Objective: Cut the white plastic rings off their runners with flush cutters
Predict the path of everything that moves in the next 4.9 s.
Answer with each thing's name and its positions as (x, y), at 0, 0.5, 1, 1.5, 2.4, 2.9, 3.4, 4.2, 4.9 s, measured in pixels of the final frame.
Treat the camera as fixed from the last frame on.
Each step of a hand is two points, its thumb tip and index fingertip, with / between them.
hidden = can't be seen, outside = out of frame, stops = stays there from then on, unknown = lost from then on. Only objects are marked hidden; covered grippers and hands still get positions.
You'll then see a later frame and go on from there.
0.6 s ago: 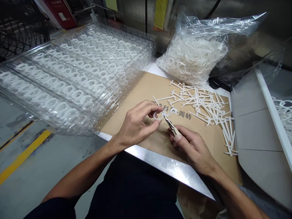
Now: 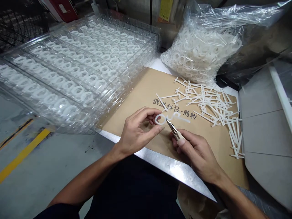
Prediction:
flush cutters with beige handles: (175, 131) (173, 134) (173, 134) (174, 134) (172, 130) (171, 131) (171, 131) (179, 131) (184, 128)
white plastic ring: (160, 119) (158, 122) (158, 122) (159, 123) (158, 122) (159, 124) (158, 124) (170, 139) (147, 132)
white plastic runner: (179, 117) (179, 121) (180, 122) (181, 121) (200, 133) stops
left hand: (162, 127)/(161, 115) (159, 128)/(159, 118) (159, 128)/(159, 118) (159, 128)/(160, 118) (159, 130)/(158, 118) (160, 131)/(158, 119) (160, 132)/(157, 119) (171, 147)/(175, 136) (144, 131)/(150, 125)
right hand: (177, 137)/(174, 146) (175, 139)/(172, 149) (175, 139)/(171, 148) (175, 139)/(171, 148) (175, 135)/(169, 143) (175, 136)/(177, 149) (174, 136)/(176, 150) (171, 138)/(170, 142) (180, 132)/(172, 128)

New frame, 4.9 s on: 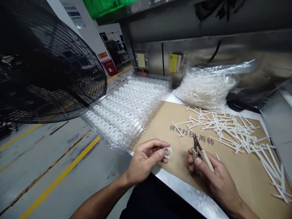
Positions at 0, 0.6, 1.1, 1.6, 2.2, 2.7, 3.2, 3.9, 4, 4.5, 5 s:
flush cutters with beige handles: (200, 153) (199, 152) (198, 154) (206, 148) (194, 155) (189, 159) (189, 155) (213, 132) (214, 133) (215, 141) (191, 156)
white plastic ring: (167, 153) (149, 81) hidden hidden hidden hidden hidden hidden hidden hidden hidden
white plastic ring: hidden hidden hidden hidden hidden hidden hidden (182, 149) (184, 151) (179, 148) (171, 142)
white plastic ring: hidden hidden hidden hidden hidden hidden hidden (196, 156) (198, 159) (199, 147) (189, 134)
white plastic runner: hidden hidden hidden hidden hidden hidden outside (188, 151) (190, 154) (190, 150) (186, 139)
left hand: (165, 152)/(169, 147) (151, 84)/(153, 83) (156, 83)/(158, 82) (187, 92)/(189, 91) outside outside outside (182, 152)/(180, 149) (183, 157)/(182, 152) (180, 152)/(180, 147) (173, 145)/(173, 138)
right hand: (196, 156)/(189, 153) (197, 155)/(189, 154) (194, 158)/(187, 157) (202, 152)/(199, 144) (192, 161)/(190, 155) (187, 160)/(188, 156) (188, 161)/(191, 157) (211, 139)/(211, 132) (211, 140)/(211, 133) (209, 146)/(207, 139) (192, 166)/(188, 162)

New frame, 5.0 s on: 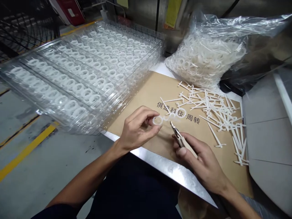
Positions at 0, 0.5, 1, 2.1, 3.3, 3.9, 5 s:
white plastic ring: (157, 120) (159, 123) stops
white plastic ring: (181, 113) (183, 116) (184, 119) (185, 121) (183, 127) stops
white plastic runner: (176, 117) (176, 121) (179, 123) (181, 125) (183, 117) stops
left hand: (160, 124)/(160, 117) (160, 126)/(161, 119) (161, 127)/(163, 121) (162, 129)/(164, 123) (165, 130)/(161, 120) (163, 129)/(163, 119) (165, 134)/(161, 120)
right hand: (179, 147)/(173, 142) (177, 147)/(173, 153) (177, 146)/(173, 152) (176, 145)/(173, 152) (176, 141)/(173, 151) stops

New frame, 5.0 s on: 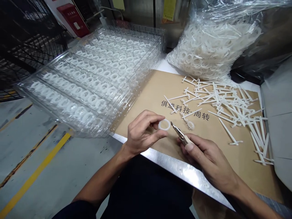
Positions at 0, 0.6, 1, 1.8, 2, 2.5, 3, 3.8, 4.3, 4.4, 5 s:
flush cutters with beige handles: (181, 135) (180, 135) (181, 137) (249, 115) (236, 115) (226, 116) (195, 127) (181, 138) stops
white plastic ring: (164, 125) (164, 123) (228, 29) hidden hidden hidden hidden hidden hidden hidden hidden
white plastic ring: (190, 125) (190, 125) (190, 125) (193, 128) (189, 131) (164, 119) (162, 116) (162, 126) (163, 128) stops
white plastic runner: (189, 114) (189, 114) (189, 114) (196, 119) (196, 124) (168, 110) (172, 107) (177, 119) (182, 122) (184, 123) (185, 123)
left hand: (171, 134)/(165, 120) (167, 129)/(163, 118) (240, 26)/(238, 15) (192, 130)/(191, 125) (186, 133)/(188, 129) (163, 121)/(165, 117) (162, 119)/(162, 113) (165, 130)/(165, 120) (167, 130)/(169, 122) stops
right hand: (184, 142)/(181, 150) (183, 141)/(180, 151) (182, 141)/(188, 154) (268, 118)/(230, 116) (246, 117)/(218, 115) (234, 120)/(210, 117) (199, 136)/(189, 137) (184, 147)/(179, 150) (184, 146)/(184, 155) stops

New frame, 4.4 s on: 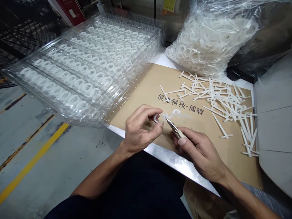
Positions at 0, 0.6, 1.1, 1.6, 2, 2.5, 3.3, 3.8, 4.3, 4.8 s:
flush cutters with beige handles: (175, 130) (175, 129) (175, 129) (184, 121) (182, 122) (182, 123) (182, 122) (181, 123) (181, 122) (180, 132)
white plastic ring: (157, 118) (158, 118) (161, 118) (160, 118) (162, 119) (162, 119) (163, 121) (163, 121) (161, 119) (148, 141)
left hand: (162, 121)/(164, 113) (162, 121)/(165, 114) (163, 125)/(162, 114) (162, 124)/(162, 114) (165, 124)/(163, 116) (165, 125)/(163, 116) (170, 130)/(164, 119) (168, 129)/(164, 117) (164, 126)/(164, 115) (129, 121)/(134, 114)
right hand: (178, 136)/(177, 146) (177, 135)/(177, 146) (178, 135)/(171, 145) (187, 123)/(175, 130) (187, 125)/(176, 133) (186, 125)/(176, 132) (187, 125)/(175, 130) (187, 126)/(175, 131) (187, 127)/(175, 132) (186, 126)/(174, 134)

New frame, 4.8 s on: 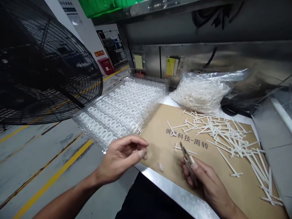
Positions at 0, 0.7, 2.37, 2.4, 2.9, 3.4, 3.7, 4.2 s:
flush cutters with beige handles: (188, 161) (190, 151) (189, 153) (188, 147) (190, 138) (191, 139) (192, 139) (208, 136)
white plastic ring: (161, 167) (167, 161) hidden hidden hidden hidden hidden hidden
white runner with two rings: hidden hidden hidden hidden hidden outside outside (190, 150)
left hand: (148, 150)/(152, 145) (157, 149)/(159, 142) (163, 78)/(161, 75) (166, 78)/(164, 74) outside outside unknown
right hand: (192, 155)/(183, 162) (195, 154)/(185, 158) (193, 152)/(185, 160) (193, 150)/(186, 158) (188, 152)/(193, 141) (190, 149)/(197, 143) (191, 151)/(195, 145) (204, 143)/(205, 138)

